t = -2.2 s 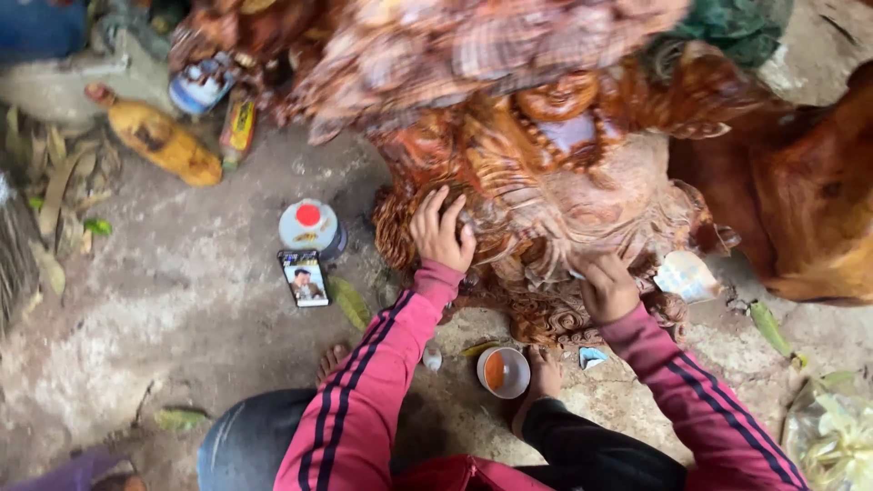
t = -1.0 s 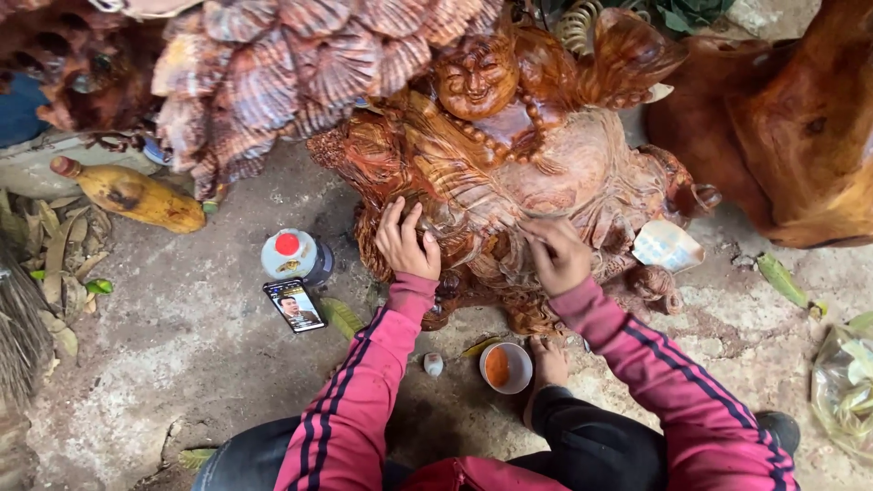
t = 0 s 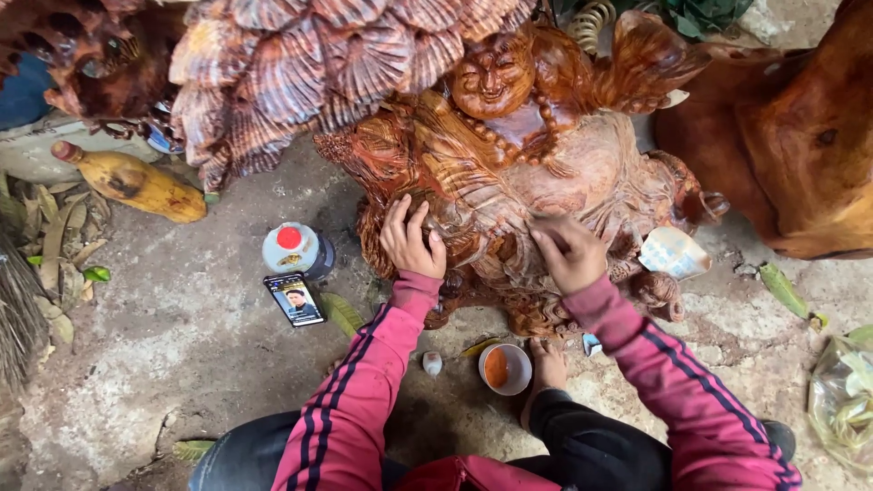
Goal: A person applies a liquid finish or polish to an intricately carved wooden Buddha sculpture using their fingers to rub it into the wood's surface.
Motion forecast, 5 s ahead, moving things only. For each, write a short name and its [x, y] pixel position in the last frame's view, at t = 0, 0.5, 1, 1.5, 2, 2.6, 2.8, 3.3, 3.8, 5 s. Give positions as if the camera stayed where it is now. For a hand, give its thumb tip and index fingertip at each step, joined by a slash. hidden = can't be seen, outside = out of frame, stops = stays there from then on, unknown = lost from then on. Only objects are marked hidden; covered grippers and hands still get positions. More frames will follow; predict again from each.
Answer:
small folded piece of sandpaper: [532, 225] [538, 229] [558, 240] [541, 221] [544, 223] [548, 229] [548, 230] [545, 225] hidden hidden
right hand: [534, 231]/[532, 228] [540, 235]/[539, 233] [549, 244]/[561, 236] [537, 233]/[545, 223] [547, 235]/[549, 227] [548, 237]/[559, 229] [551, 239]/[559, 234] [545, 233]/[556, 229] [559, 243]/[567, 238] [549, 244]/[557, 247]

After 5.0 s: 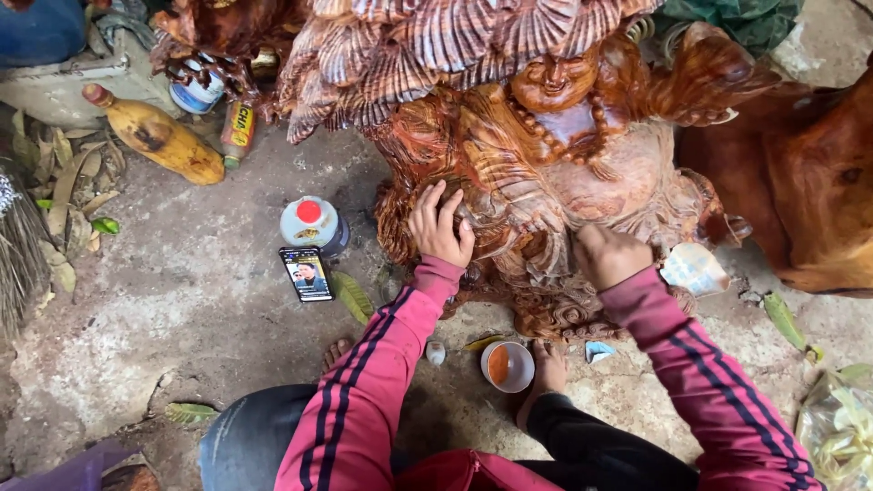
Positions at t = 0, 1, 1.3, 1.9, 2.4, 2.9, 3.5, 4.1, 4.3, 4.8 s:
right hand: [577, 244]/[585, 248] [599, 237]/[607, 240] [600, 237]/[609, 237] [596, 235]/[601, 242] [594, 237]/[597, 228] [605, 231]/[606, 226] [597, 230]/[598, 226] [589, 233]/[594, 234] [611, 231]/[607, 220] [651, 224]/[655, 225]

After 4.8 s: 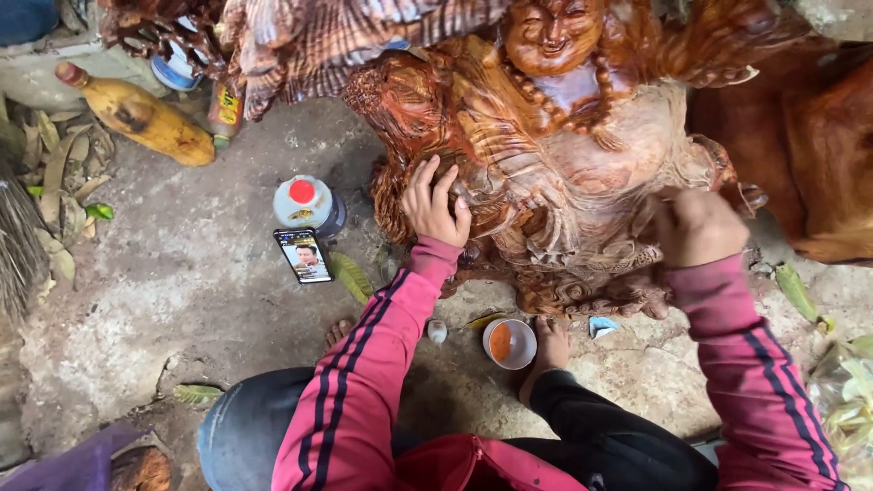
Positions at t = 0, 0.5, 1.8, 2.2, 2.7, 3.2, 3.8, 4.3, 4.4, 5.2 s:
small folded piece of sandpaper: hidden hidden hidden [611, 220] hidden hidden [609, 200] [591, 205] [589, 205] [573, 205]
right hand: [659, 197]/[663, 198] [584, 214]/[582, 210] [591, 210]/[582, 205] [614, 226]/[613, 219] [597, 209]/[597, 204] [631, 205]/[637, 199] [598, 205]/[609, 201] [593, 207]/[594, 207] [584, 205]/[585, 205] [577, 209]/[585, 209]

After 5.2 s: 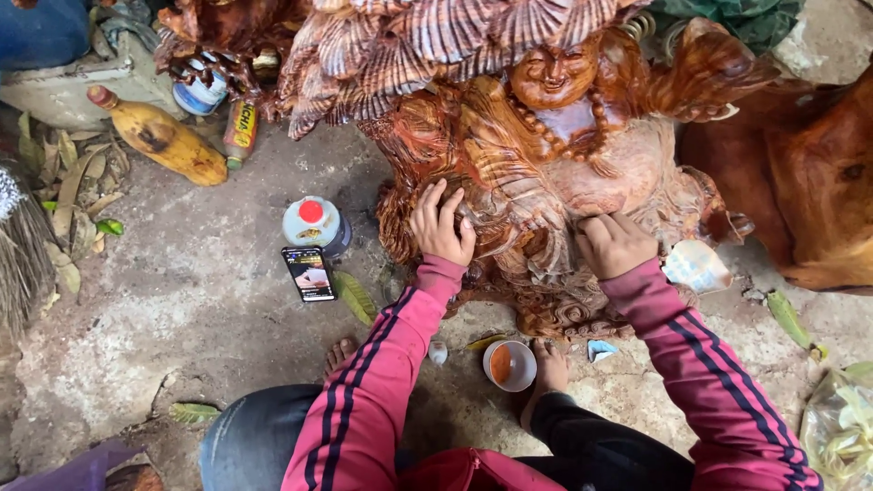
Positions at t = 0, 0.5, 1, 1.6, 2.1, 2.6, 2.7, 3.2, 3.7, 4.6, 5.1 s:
small folded piece of sandpaper: [576, 225] [604, 205] [601, 237] [524, 288] [461, 330] [504, 246] [510, 238] [513, 227] [507, 222] [500, 239] [509, 228]
left hand: [468, 218]/[464, 189] [470, 218]/[466, 190] [465, 239]/[465, 208] [510, 336]/[507, 309] [481, 320]/[480, 304] [500, 259]/[497, 252] [507, 245]/[502, 240] [509, 232]/[498, 230] [500, 229]/[494, 220] [495, 247]/[493, 240] [501, 237]/[496, 234]
right hand: [580, 228]/[587, 229] [599, 210]/[611, 206] [598, 245]/[611, 236] [509, 314]/[510, 299] [493, 347]/[484, 306] [537, 193]/[541, 180] [536, 195]/[540, 182] [542, 192]/[541, 180] [541, 190]/[538, 178] [544, 192]/[542, 183] [544, 192]/[543, 186]

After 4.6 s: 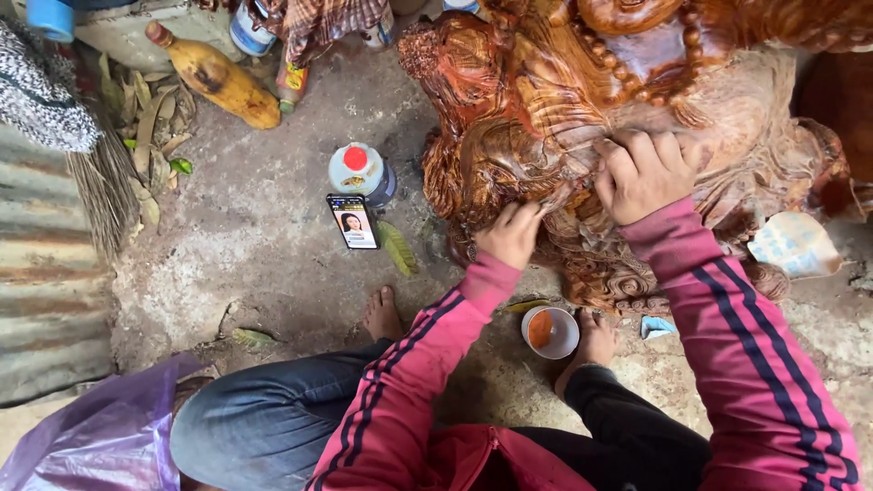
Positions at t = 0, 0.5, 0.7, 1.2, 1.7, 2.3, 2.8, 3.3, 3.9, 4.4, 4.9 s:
small folded piece of sandpaper: [548, 205] [559, 193] [557, 195] [533, 204] [518, 212] [521, 212] [527, 209] [537, 207] [550, 195] [547, 200] [536, 207]
left hand: [542, 213]/[539, 206] [548, 203]/[543, 199] [551, 199]/[546, 195] [536, 207]/[531, 207] [516, 214]/[515, 213] [516, 213]/[516, 214] [524, 209]/[521, 210] [524, 216]/[527, 206] [541, 198]/[539, 197] [537, 199]/[536, 199] [532, 211]/[531, 209]

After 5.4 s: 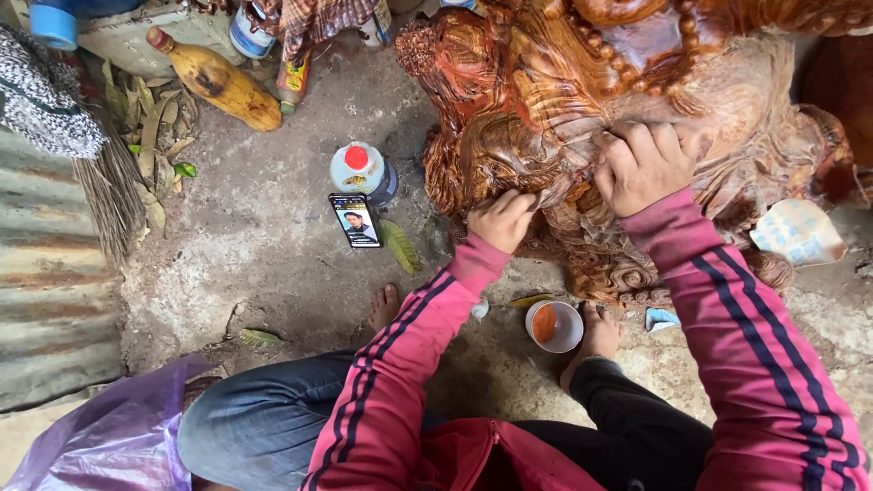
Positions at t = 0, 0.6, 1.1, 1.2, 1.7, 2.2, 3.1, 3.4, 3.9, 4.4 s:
small folded piece of sandpaper: [537, 199] [514, 213] [512, 214] [534, 204] [545, 194] [550, 190] [544, 200] [523, 208] [528, 214] [516, 220]
left hand: [535, 203]/[533, 202] [517, 219]/[513, 216] [521, 214]/[514, 213] [535, 209]/[529, 206] [535, 198]/[531, 195] [541, 192]/[538, 190] [544, 207]/[540, 203] [530, 211]/[521, 210] [522, 208]/[523, 214] [511, 216]/[511, 224]

